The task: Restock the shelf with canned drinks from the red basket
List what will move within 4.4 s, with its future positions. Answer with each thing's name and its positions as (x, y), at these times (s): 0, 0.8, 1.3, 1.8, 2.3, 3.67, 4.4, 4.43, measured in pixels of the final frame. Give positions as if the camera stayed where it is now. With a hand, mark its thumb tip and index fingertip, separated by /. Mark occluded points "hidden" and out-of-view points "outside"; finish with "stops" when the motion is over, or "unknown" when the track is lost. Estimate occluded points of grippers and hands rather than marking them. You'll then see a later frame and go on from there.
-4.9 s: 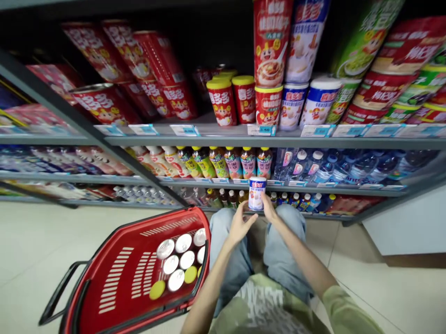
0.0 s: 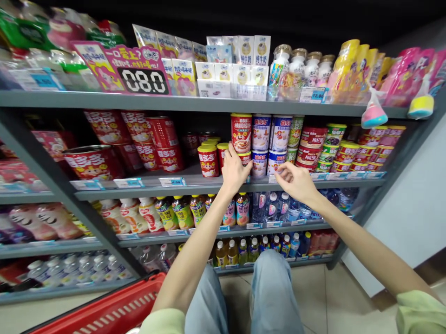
left hand: (252, 161)/(231, 142) (261, 171)/(254, 159) (266, 163)/(253, 153) (267, 164)/(252, 154) (257, 168)/(249, 157) (247, 168)/(236, 154) stops
right hand: (275, 175)/(277, 173) (264, 181)/(266, 165) (261, 181)/(263, 167) (267, 186)/(271, 168) (271, 187)/(274, 171) (274, 167)/(285, 163) (270, 162)/(286, 162) (270, 162)/(286, 162)

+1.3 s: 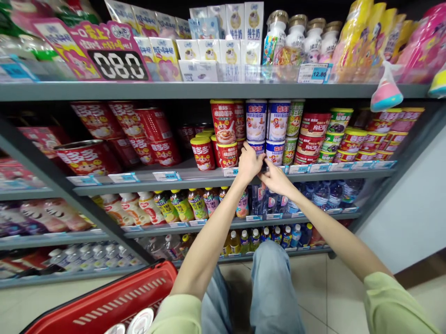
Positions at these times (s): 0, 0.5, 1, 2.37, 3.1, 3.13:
left hand: (263, 154)/(249, 144) (264, 155)/(248, 145) (251, 160)/(243, 148) (242, 160)/(230, 145) stops
right hand: (258, 174)/(261, 159) (264, 179)/(268, 160) (268, 180)/(272, 163) (272, 158)/(284, 154) (267, 153)/(285, 153) (267, 154)/(285, 153)

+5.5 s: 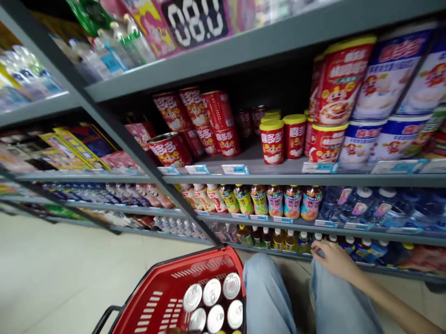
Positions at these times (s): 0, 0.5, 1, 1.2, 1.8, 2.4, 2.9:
small red can with yellow lid: hidden (199, 275) (292, 246) (300, 244) (292, 242) (298, 245) (293, 240)
right hand: (314, 251)/(312, 253) (308, 254)/(308, 251) (303, 265)/(290, 242) (308, 247)/(295, 250) (300, 240)/(286, 247) (303, 236)/(288, 251) (289, 251)/(298, 234)

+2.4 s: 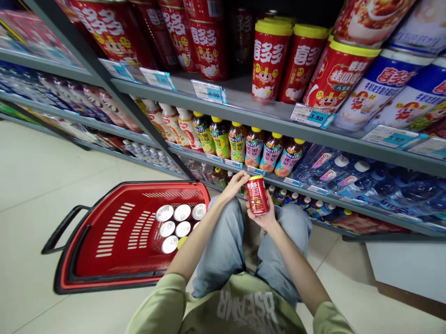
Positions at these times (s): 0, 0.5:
left hand: (251, 175)/(246, 181) (255, 186)/(249, 176)
right hand: (265, 189)/(247, 198) (248, 198)/(261, 187)

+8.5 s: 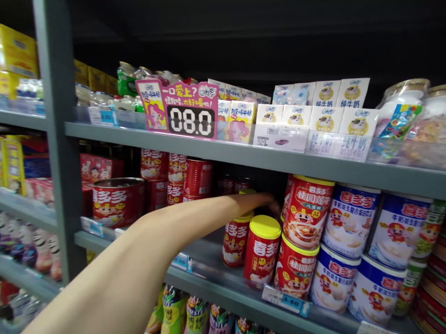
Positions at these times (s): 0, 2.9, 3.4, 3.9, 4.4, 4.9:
small red can with yellow lid: hidden hidden hidden hidden outside (242, 319)

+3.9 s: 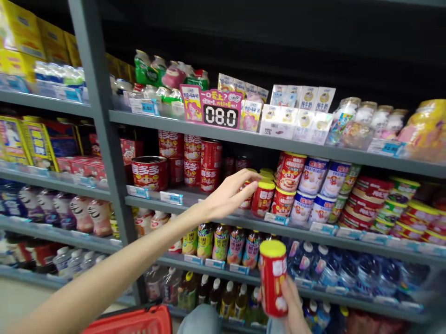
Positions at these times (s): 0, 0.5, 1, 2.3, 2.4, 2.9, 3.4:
small red can with yellow lid: hidden (265, 235) (265, 199) (266, 169) (267, 169) (272, 164) (273, 167)
left hand: (260, 184)/(264, 181) (273, 234)/(262, 207) (279, 208)/(260, 175) (275, 169)/(269, 161) (278, 170)/(271, 161) (277, 165)/(274, 155) (281, 170)/(276, 155)

